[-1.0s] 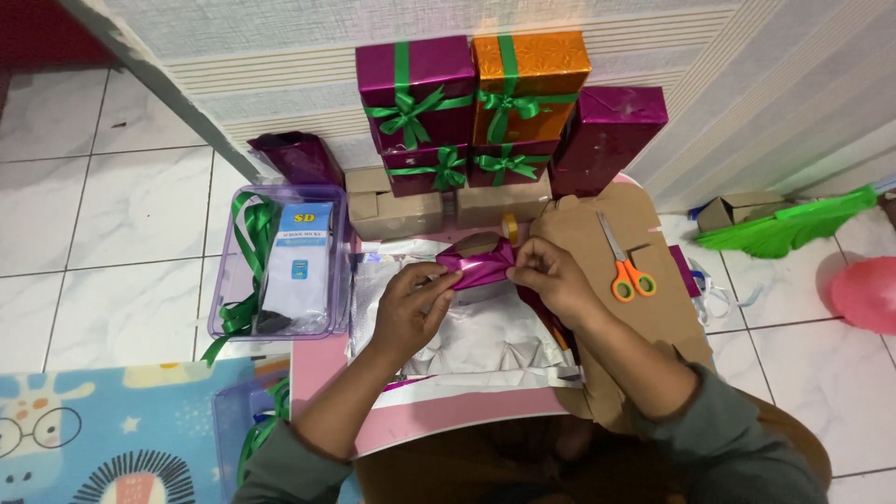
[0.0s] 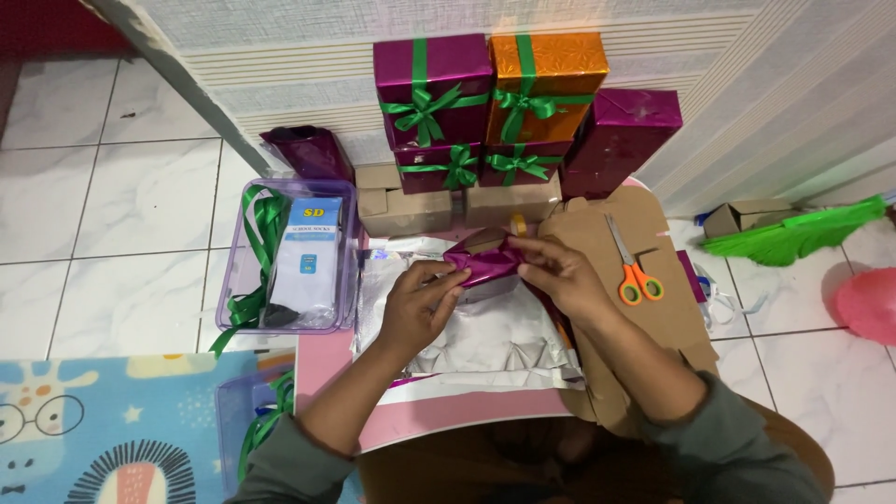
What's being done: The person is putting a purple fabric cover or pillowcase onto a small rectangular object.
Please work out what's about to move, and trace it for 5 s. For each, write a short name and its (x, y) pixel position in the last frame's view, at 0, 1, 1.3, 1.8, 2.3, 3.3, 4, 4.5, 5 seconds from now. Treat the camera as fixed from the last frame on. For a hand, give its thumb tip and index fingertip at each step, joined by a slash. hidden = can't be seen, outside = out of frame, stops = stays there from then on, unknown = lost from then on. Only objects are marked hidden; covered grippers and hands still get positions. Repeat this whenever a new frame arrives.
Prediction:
left hand: (456, 285)/(469, 272) (461, 284)/(458, 275) (460, 284)/(463, 280) (457, 286)/(469, 274) (459, 288)/(471, 276) (460, 262)/(446, 223) (463, 264)/(459, 252) (467, 269)/(461, 257) (468, 272)/(461, 259)
right hand: (516, 269)/(508, 243) (518, 271)/(522, 266) (518, 268)/(524, 260) (517, 267)/(521, 261) (519, 265)/(524, 260) (507, 261)/(504, 237) (509, 264)/(507, 255) stops

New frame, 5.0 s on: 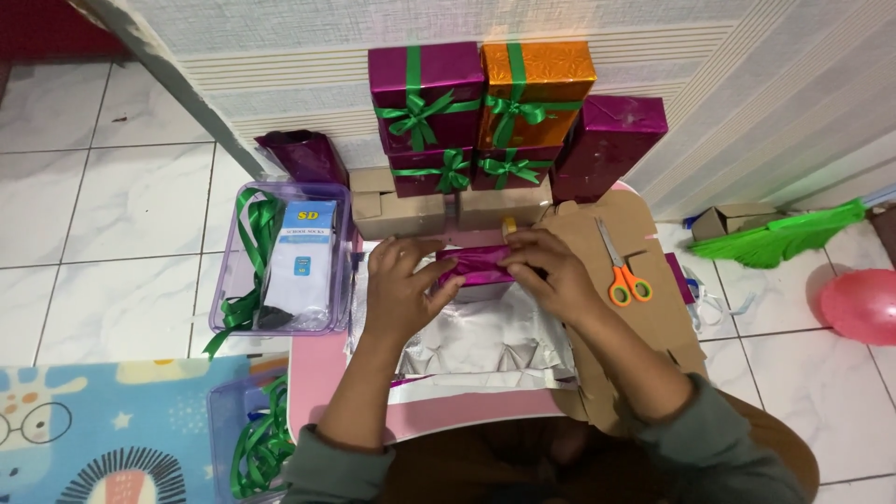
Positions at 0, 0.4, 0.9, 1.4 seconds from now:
right hand: (507, 264)/(500, 260) (501, 287)/(496, 265) (514, 286)/(504, 265) (556, 226)/(548, 217)

